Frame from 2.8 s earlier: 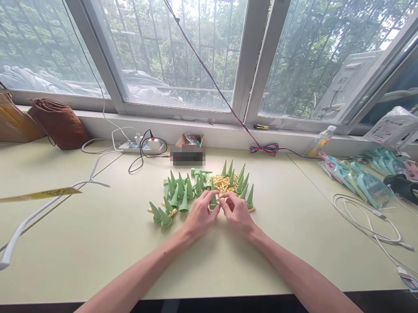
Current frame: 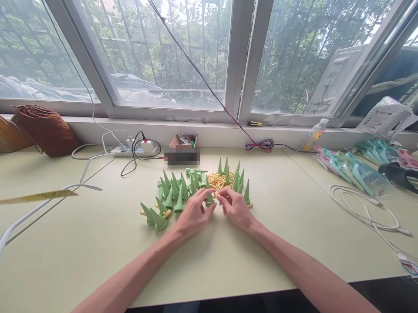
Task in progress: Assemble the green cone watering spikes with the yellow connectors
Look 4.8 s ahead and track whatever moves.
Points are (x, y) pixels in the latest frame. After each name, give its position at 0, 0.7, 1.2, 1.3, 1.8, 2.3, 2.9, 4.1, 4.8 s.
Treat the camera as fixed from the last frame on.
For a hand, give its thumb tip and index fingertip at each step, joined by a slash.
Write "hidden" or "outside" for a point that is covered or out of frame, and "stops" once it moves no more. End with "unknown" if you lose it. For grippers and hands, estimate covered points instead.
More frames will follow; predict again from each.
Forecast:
small yellow connector: (215, 195) (216, 196) (217, 196) (216, 196) (215, 196) (216, 197) (216, 197) (214, 204) (213, 203)
left hand: (214, 203)/(218, 193) (216, 206)/(219, 196) (216, 207)/(219, 195) (215, 206)/(218, 195) (215, 206)/(218, 195) (215, 207)/(218, 196) (215, 207)/(219, 196) (210, 208)/(216, 201) (210, 208)/(213, 205)
right hand: (218, 196)/(218, 200) (219, 196)/(223, 205) (219, 195)/(222, 205) (219, 195)/(219, 203) (219, 198)/(218, 202) (220, 197)/(222, 206) (219, 196)/(223, 208) (213, 208)/(219, 209) (213, 208)/(220, 211)

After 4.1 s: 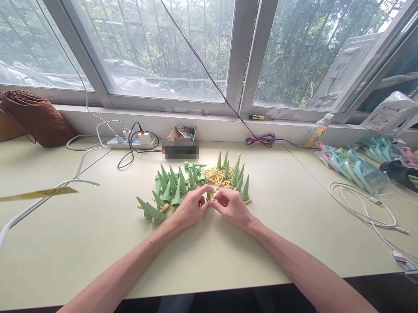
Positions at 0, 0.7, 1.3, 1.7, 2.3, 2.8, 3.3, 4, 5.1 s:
left hand: (208, 202)/(214, 196) (208, 202)/(211, 199) (209, 202)/(210, 200) (209, 202)/(209, 200) (209, 202)/(209, 200) (213, 201)/(212, 197) (211, 194)/(212, 199) stops
right hand: (212, 202)/(218, 204) (212, 202)/(218, 205) (212, 203)/(218, 206) (211, 204)/(218, 207) (212, 203)/(217, 206) (216, 195)/(217, 200) stops

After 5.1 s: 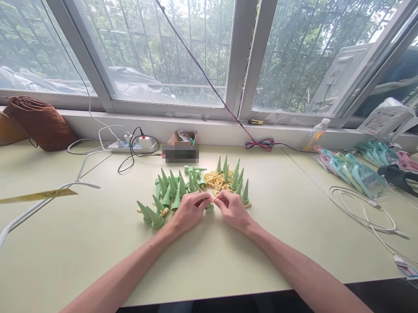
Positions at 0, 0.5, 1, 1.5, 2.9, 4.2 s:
green cone watering spike: (209, 207) (209, 204) (204, 202) hidden (182, 196) (182, 196)
small yellow connector: (214, 199) (214, 197) (209, 196) (199, 193) (187, 193) (187, 193)
left hand: (210, 199)/(212, 202) (210, 198)/(212, 194) (204, 192)/(208, 184) (195, 190)/(199, 186) (207, 201)/(212, 203) (212, 211)/(218, 213)
right hand: (215, 200)/(217, 205) (217, 196)/(217, 201) (216, 197)/(214, 198) (217, 196)/(215, 199) (217, 196)/(215, 199) (251, 179)/(256, 173)

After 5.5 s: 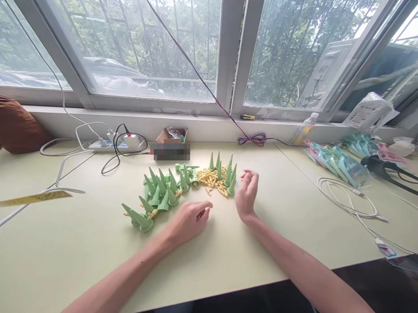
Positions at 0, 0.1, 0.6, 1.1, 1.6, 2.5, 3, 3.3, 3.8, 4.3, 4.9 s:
green cone watering spike: hidden hidden (218, 200) (213, 206) (206, 199) (197, 189) (198, 190) (198, 190) (198, 190) stops
left hand: (206, 210)/(212, 212) (206, 209)/(212, 211) (211, 213)/(212, 205) (210, 214)/(206, 221) (206, 205)/(198, 213) (203, 194)/(200, 198) (203, 193)/(202, 197) (202, 191)/(202, 195) (203, 192)/(203, 196) (205, 195)/(204, 199) (206, 197)/(203, 201)
right hand: (250, 174)/(244, 173) (251, 173)/(244, 173) (227, 191)/(218, 193) (214, 196)/(206, 199) (220, 187)/(216, 187) (212, 198)/(204, 193) (211, 200)/(206, 196) (211, 201)/(209, 201) (209, 199)/(209, 200) (208, 196)/(207, 199) (206, 197)/(206, 203)

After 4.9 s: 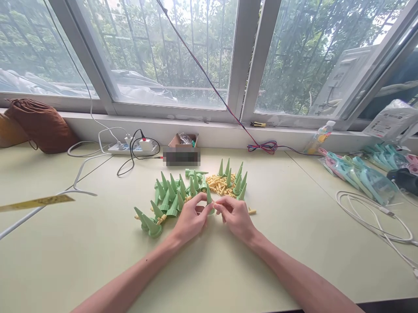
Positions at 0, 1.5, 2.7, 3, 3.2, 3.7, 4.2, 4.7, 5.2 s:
right hand: (216, 204)/(215, 209) (219, 203)/(218, 209) (220, 200)/(221, 213) (216, 203)/(217, 209) (217, 203)/(218, 210) (219, 204)/(221, 212) (220, 202)/(225, 213) (221, 201)/(228, 214) (219, 201)/(220, 208)

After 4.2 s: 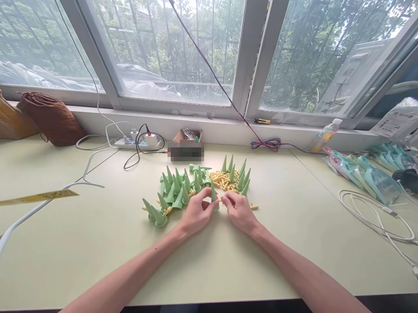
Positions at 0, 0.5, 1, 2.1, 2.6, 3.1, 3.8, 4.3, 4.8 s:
left hand: (220, 201)/(218, 200) (221, 201)/(219, 200) (218, 199)/(218, 199) (222, 200)/(222, 201) (220, 197)/(220, 198) (216, 192)/(218, 193) (222, 202)/(223, 202) (218, 191)/(220, 191) (219, 193)/(222, 192)
right hand: (223, 197)/(228, 207) (223, 195)/(230, 208) (222, 196)/(222, 203) (223, 197)/(222, 201) (221, 197)/(221, 200) (220, 200)/(219, 198) (223, 195)/(231, 207) (220, 198)/(219, 194) (220, 200)/(216, 196)

